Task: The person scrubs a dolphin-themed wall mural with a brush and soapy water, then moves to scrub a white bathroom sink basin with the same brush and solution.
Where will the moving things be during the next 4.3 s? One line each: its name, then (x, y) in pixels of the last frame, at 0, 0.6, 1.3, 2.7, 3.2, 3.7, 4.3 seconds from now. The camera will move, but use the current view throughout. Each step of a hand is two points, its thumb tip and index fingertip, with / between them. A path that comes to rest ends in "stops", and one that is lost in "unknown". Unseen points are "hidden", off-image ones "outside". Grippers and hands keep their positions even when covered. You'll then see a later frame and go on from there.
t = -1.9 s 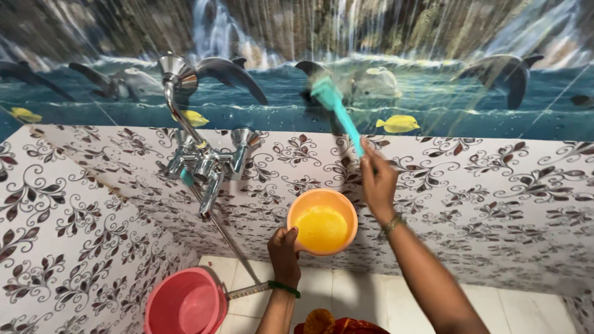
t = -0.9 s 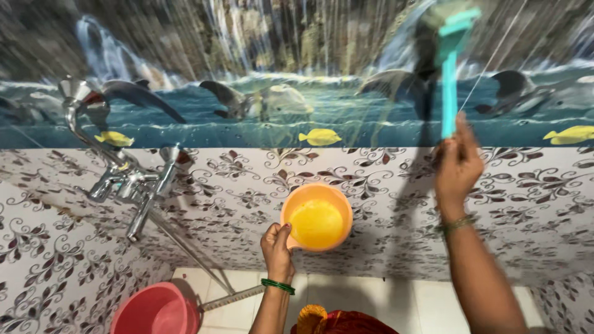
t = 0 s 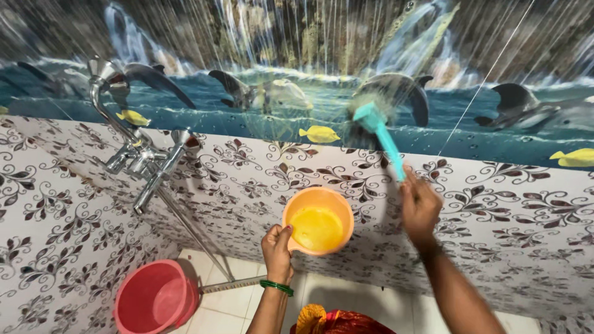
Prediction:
orange plastic mug: (318, 221) (291, 230) (261, 234) (261, 221) (277, 218) (288, 210) (296, 218)
teal scrub brush: (385, 139) (368, 126) (329, 81) (272, 151) (299, 163) (352, 133) (354, 159)
left hand: (287, 225)/(283, 243) (260, 234)/(252, 251) (228, 240)/(222, 257) (233, 221)/(227, 235) (247, 219)/(242, 233) (257, 214)/(253, 227) (266, 221)/(261, 237)
right hand: (408, 180)/(407, 164) (381, 174)/(385, 156) (337, 148)/(343, 127) (285, 188)/(287, 171) (312, 198)/(313, 180) (359, 176)/(366, 158) (367, 194)/(374, 177)

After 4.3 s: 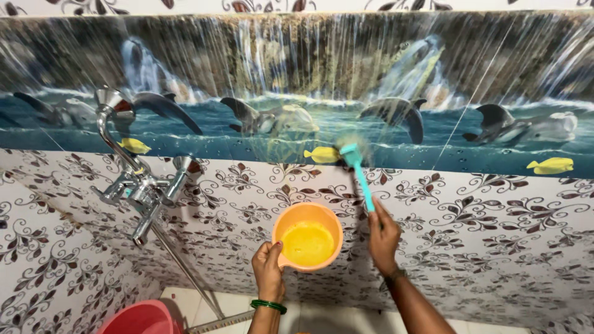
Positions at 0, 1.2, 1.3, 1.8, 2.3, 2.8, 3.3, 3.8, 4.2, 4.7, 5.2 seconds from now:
orange plastic mug: (307, 237) (273, 241) (276, 241) (295, 237) (313, 232) (318, 237) (298, 240) (280, 243) (270, 244) (293, 238) (307, 240)
teal scrub brush: (360, 176) (315, 174) (354, 131) (381, 153) (389, 172) (376, 188) (339, 200) (302, 192) (310, 185) (376, 197) (387, 191)
left hand: (277, 242)/(274, 259) (242, 241)/(237, 255) (245, 240)/(241, 255) (264, 235)/(258, 250) (282, 231)/(276, 246) (287, 235)/(282, 250) (269, 242)/(261, 258) (251, 246)/(245, 262) (240, 249)/(234, 264) (262, 239)/(258, 252) (278, 240)/(272, 253)
right hand: (375, 208)/(381, 192) (330, 208)/(333, 192) (358, 182)/(366, 164) (379, 198)/(389, 181) (388, 214)/(397, 197) (379, 224)/(385, 209) (347, 233)/(350, 218) (313, 221)/(315, 205) (320, 218)/(323, 201) (372, 233)/(382, 218) (385, 228)/(393, 213)

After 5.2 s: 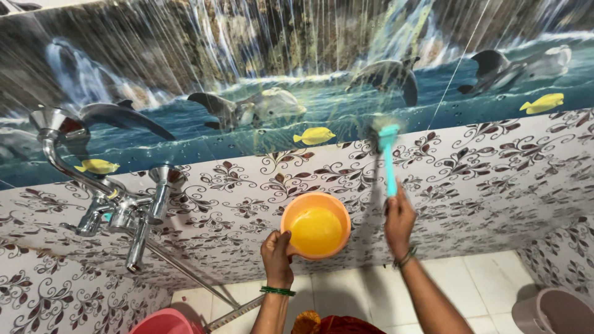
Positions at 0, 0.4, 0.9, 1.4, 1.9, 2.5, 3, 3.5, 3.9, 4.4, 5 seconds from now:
orange plastic mug: (316, 225) (306, 227) (277, 245) (277, 245) (312, 240) (327, 229) (331, 229) (312, 236) (292, 244) (253, 267) (242, 273)
teal scrub brush: (388, 160) (370, 142) (277, 157) (384, 128) (410, 105) (410, 115) (394, 120) (370, 137) (332, 157) (277, 181) (243, 94)
left hand: (286, 231)/(283, 247) (276, 235)/(274, 253) (249, 256)/(246, 274) (247, 256)/(245, 272) (282, 246)/(281, 261) (298, 239)/(297, 256) (302, 243)/(303, 260) (284, 251)/(285, 268) (264, 257)/(262, 277) (223, 284)/(223, 303) (214, 290)/(212, 307)
right hand: (392, 198)/(398, 180) (377, 183)/(381, 166) (305, 194)/(302, 174) (379, 181)/(385, 164) (413, 159)/(416, 140) (414, 164)/(419, 145) (405, 163)/(409, 143) (384, 179)/(385, 161) (351, 192)/(352, 174) (301, 210)/(301, 191) (269, 145)/(269, 122)

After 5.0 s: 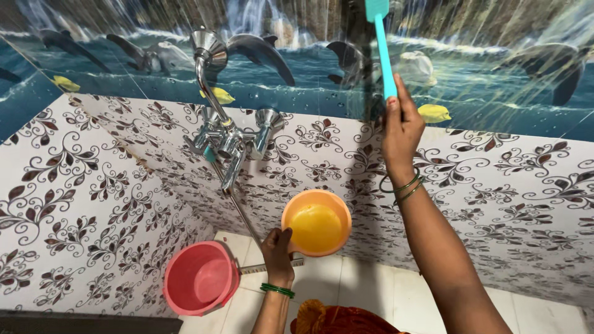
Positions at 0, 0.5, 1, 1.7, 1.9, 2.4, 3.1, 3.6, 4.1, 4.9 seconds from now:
orange plastic mug: (316, 223) (324, 218) (343, 209) (360, 241) (366, 279) outside outside outside outside outside
teal scrub brush: (383, 48) (413, 120) (389, 145) (420, 202) (401, 216) (354, 285) outside outside outside hidden
left hand: (288, 229)/(285, 243) (296, 222)/(292, 235) (315, 212)/(310, 226) (335, 263)/(342, 278) (347, 310)/(359, 328) outside outside outside outside outside
right hand: (391, 106)/(398, 82) (415, 166)/(422, 148) (406, 181)/(411, 163) (445, 226)/(437, 214) (434, 232)/(421, 219) (395, 289)/(376, 283) outside outside outside unknown

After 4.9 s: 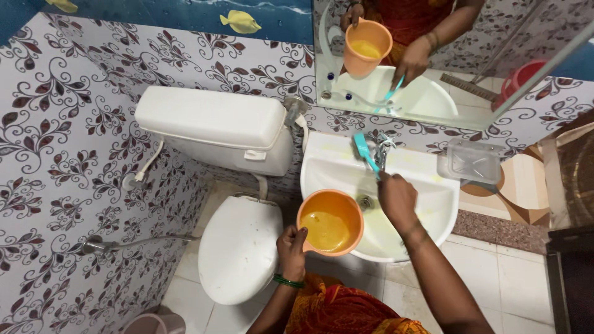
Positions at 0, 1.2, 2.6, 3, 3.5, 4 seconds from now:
orange plastic mug: (330, 223) (334, 220) (343, 227) stops
teal scrub brush: (369, 158) (388, 196) (376, 181) (446, 198) (471, 189) (459, 214)
left hand: (304, 228)/(296, 243) (308, 226)/(303, 244) (312, 229)/(307, 246) (310, 230)/(309, 247) stops
right hand: (378, 183)/(377, 175) (419, 223)/(415, 206) (396, 208)/(393, 195) (463, 227)/(465, 216) (480, 216)/(479, 204) (492, 232)/(482, 226)

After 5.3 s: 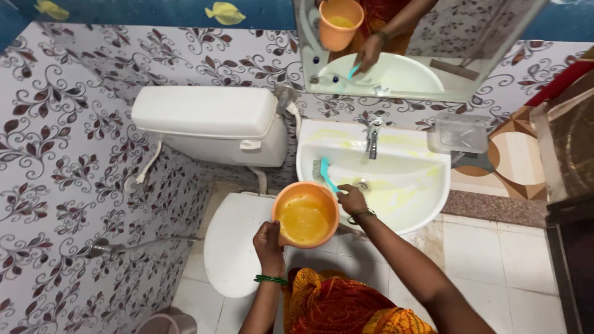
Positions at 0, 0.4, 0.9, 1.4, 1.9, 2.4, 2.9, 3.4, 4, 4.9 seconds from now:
orange plastic mug: (305, 214) (294, 212) (298, 209) (300, 206) (319, 205) (321, 207) stops
teal scrub brush: (329, 180) (352, 181) (326, 162) (332, 159) (416, 197) (380, 191) (346, 186) (355, 195) (363, 202) (373, 189)
left hand: (275, 222)/(277, 238) (262, 220)/(266, 233) (266, 216)/(267, 232) (269, 211)/(269, 226) (289, 210)/(289, 226) (292, 216)/(295, 232) stops
right hand: (336, 191)/(337, 185) (374, 204)/(370, 190) (342, 188)/(340, 176) (360, 179)/(346, 168) (436, 213)/(431, 213) (363, 213)/(361, 209) (367, 208)/(366, 207) (364, 211)/(366, 216) (376, 221)/(378, 224) (382, 220)/(382, 221)

